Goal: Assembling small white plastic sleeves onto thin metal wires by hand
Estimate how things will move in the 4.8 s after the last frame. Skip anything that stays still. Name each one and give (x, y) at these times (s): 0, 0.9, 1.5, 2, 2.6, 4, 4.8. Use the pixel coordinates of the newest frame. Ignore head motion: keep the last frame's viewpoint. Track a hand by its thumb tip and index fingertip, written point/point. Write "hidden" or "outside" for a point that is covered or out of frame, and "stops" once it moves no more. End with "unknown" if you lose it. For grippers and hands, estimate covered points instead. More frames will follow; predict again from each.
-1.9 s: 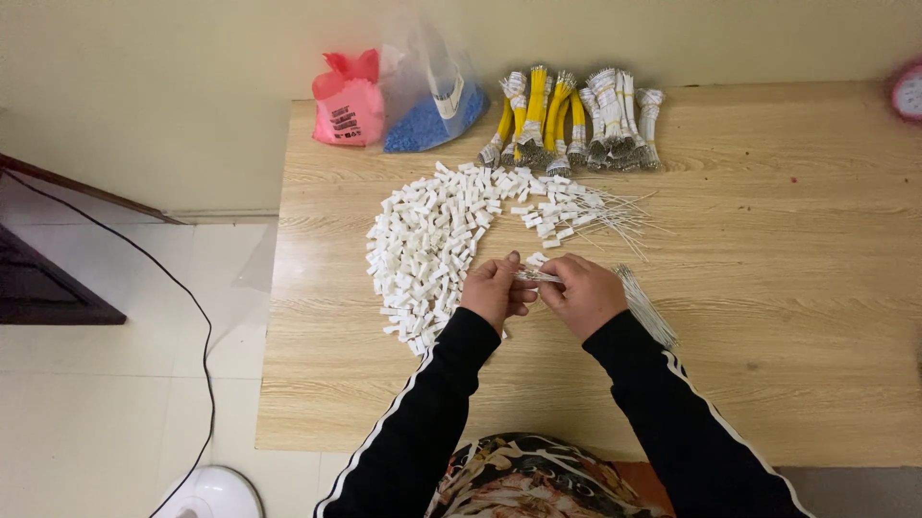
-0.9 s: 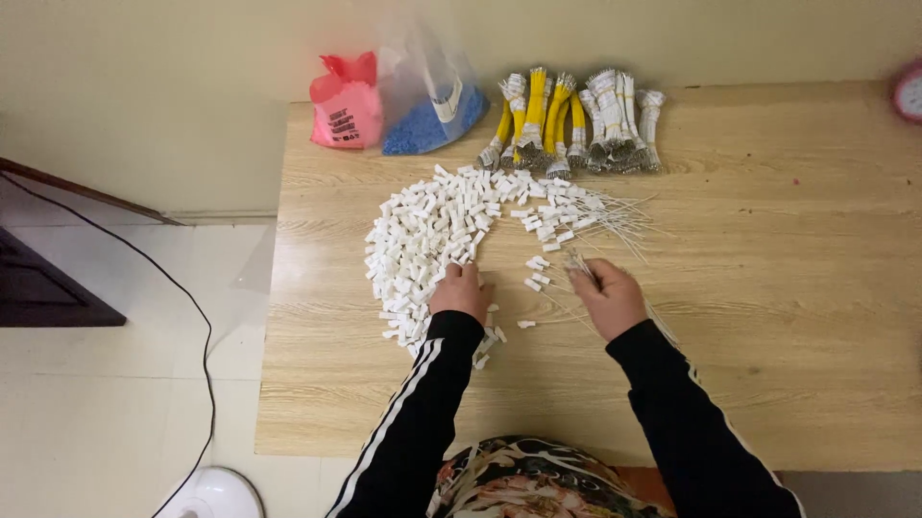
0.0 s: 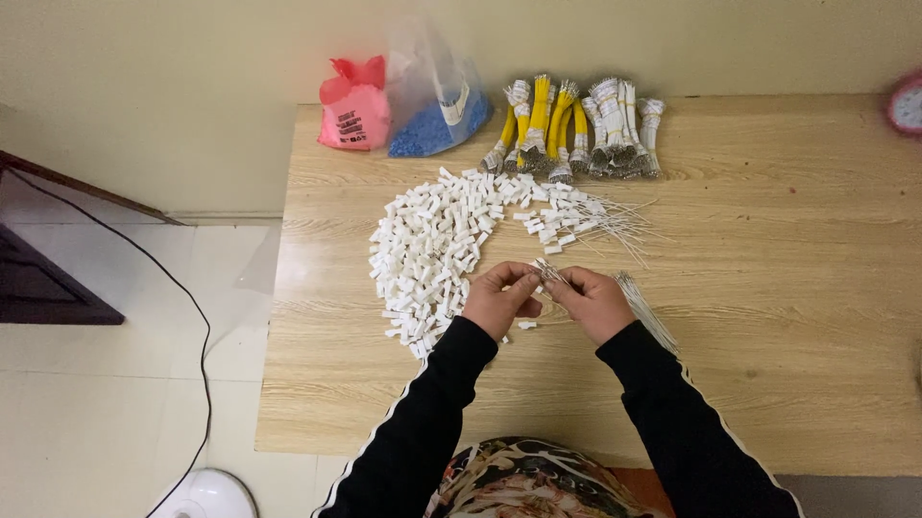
small white plastic sleeve: hidden hidden (531, 281) (532, 281) (536, 275) (517, 295) hidden
left hand: (536, 278)/(536, 272) (531, 277)/(534, 275) (525, 287)/(526, 272) (525, 283)/(528, 275) (531, 271)/(532, 270) (505, 306)/(494, 299) (532, 282)/(532, 279)

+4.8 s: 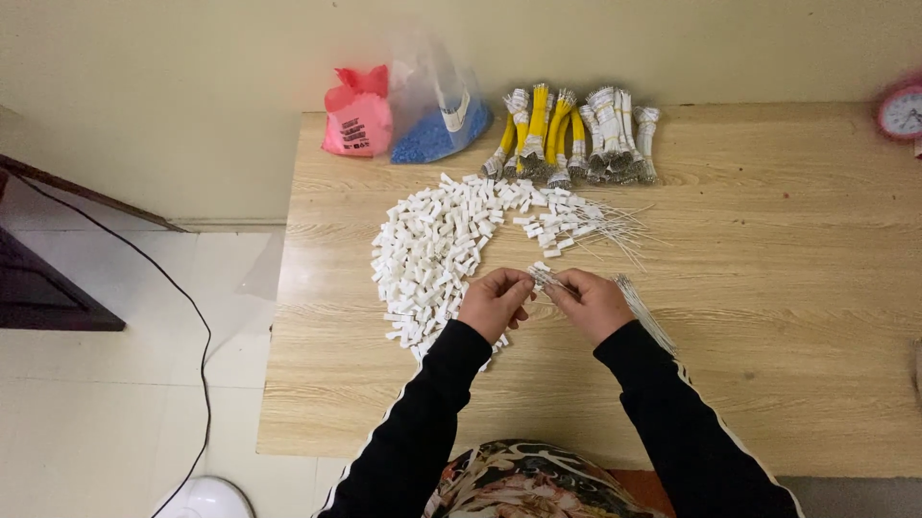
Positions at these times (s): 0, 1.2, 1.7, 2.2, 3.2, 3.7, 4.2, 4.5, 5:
bunch of thin white wires: (558, 283) (560, 282) (556, 285) (553, 286) (547, 290) (563, 282) (614, 279) (574, 280) (583, 271)
left hand: (531, 285)/(531, 282) (514, 273)/(519, 270) (509, 265)/(517, 275) (513, 261)/(517, 281) (517, 265)/(515, 289) (523, 265)/(519, 290) (513, 314)/(509, 304) (510, 344)/(505, 337) (520, 268)/(524, 261)
right hand: (551, 292)/(549, 289) (548, 284)/(549, 279) (541, 288)/(546, 283) (540, 291)/(545, 287) (537, 297)/(539, 290) (552, 283)/(559, 288) (604, 265)/(600, 267) (561, 281)/(560, 297) (557, 273)/(559, 272)

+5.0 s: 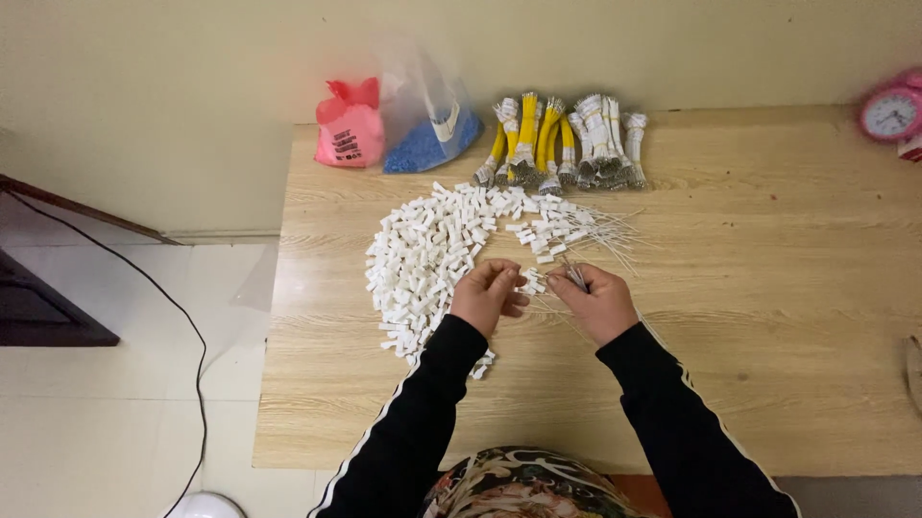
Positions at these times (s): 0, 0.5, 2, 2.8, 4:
bunch of thin white wires: (575, 275) (570, 274) (558, 278) stops
left hand: (513, 273)/(517, 266) (524, 279)/(527, 263) (512, 274)/(520, 273) (520, 277)/(523, 275) (529, 285)/(530, 273)

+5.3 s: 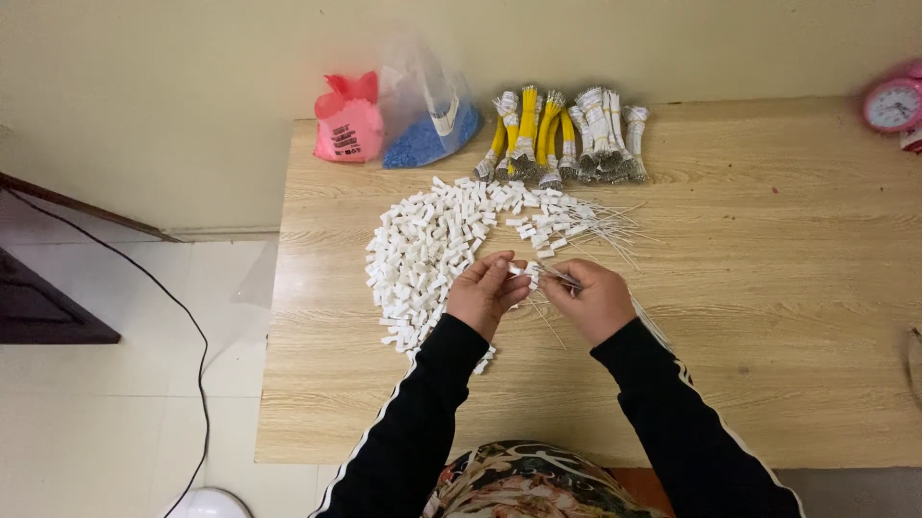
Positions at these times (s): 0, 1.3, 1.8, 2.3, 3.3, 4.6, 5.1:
bunch of thin white wires: (563, 278) (555, 276) (553, 276) (544, 284) (555, 284) stops
small white plastic sleeve: (516, 269) (521, 269) (524, 272) (523, 278) (514, 303) hidden hidden
left hand: (504, 263)/(511, 256) (511, 271)/(514, 256) (515, 274)/(517, 259) (518, 280)/(519, 266) (482, 313)/(470, 303) (507, 270)/(511, 260) (505, 264)/(507, 260)

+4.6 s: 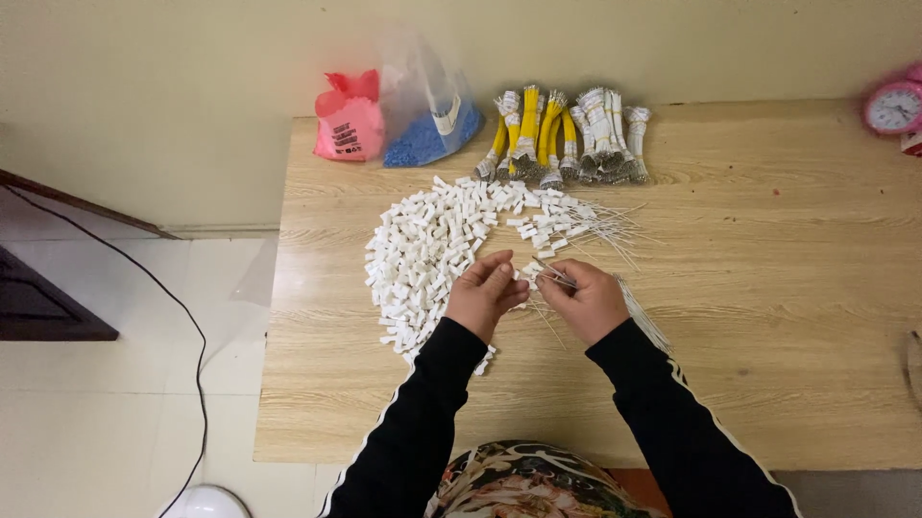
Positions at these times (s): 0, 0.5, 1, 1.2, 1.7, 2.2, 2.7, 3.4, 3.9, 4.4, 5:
bunch of thin white wires: (560, 278) (555, 276) (553, 278) (549, 274) (558, 280) (574, 277) (544, 293) (538, 291) (552, 280) (561, 268) (560, 271)
left hand: (509, 268)/(513, 257) (507, 262)/(509, 257) (512, 266)/(510, 265) (515, 267)/(514, 268) (515, 275)/(506, 273) (500, 348)/(493, 330) (486, 355)/(485, 342) (488, 345)/(486, 335) (513, 287)/(513, 279) (518, 277)/(519, 272) (508, 277)/(513, 263)
right hand: (540, 283)/(542, 276) (537, 280)/(542, 274) (536, 281)/(538, 277) (537, 279)/(538, 275) (551, 276)/(547, 273) (569, 276)/(568, 278) (547, 292)/(543, 293) (538, 292)/(534, 292) (538, 286)/(535, 279) (547, 267)/(543, 271) (542, 273)/(540, 268)

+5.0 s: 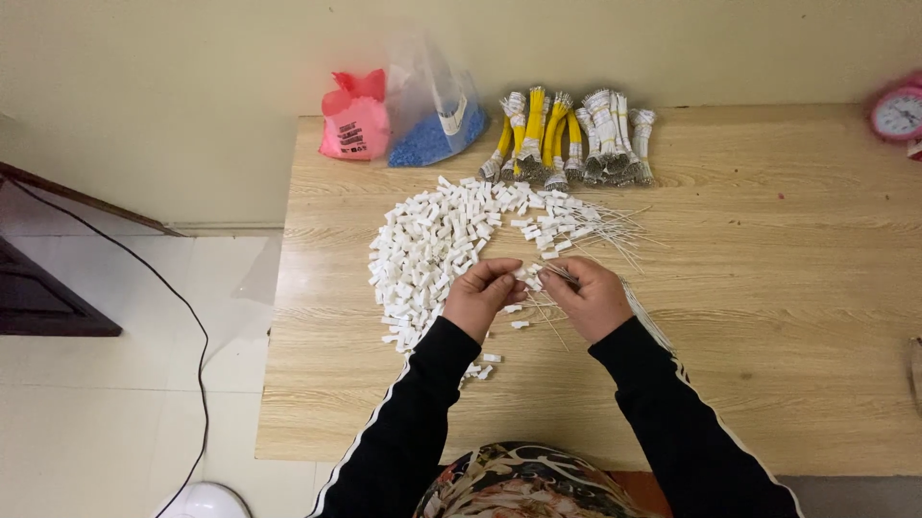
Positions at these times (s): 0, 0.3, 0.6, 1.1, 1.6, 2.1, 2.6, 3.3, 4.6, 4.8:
bunch of thin white wires: (563, 273) (561, 275) (561, 278) (558, 276) (548, 277) (602, 262) (553, 283) stops
left hand: (511, 279)/(516, 265) (510, 284)/(515, 270) (510, 284)/(517, 272) (515, 276)/(519, 268) (520, 277)/(520, 273) (523, 345)/(520, 323) (518, 338)/(514, 329) (521, 271)/(527, 273) (510, 261)/(512, 266) (519, 264)/(516, 272)
right hand: (545, 275)/(543, 270) (545, 276)/(544, 270) (542, 280)/(544, 275) (540, 279)/(542, 275) (540, 279)/(539, 279) (591, 264)/(592, 268) (548, 287)/(545, 286) (545, 279)/(541, 276) (537, 282)/(544, 278) (537, 283)/(539, 277)

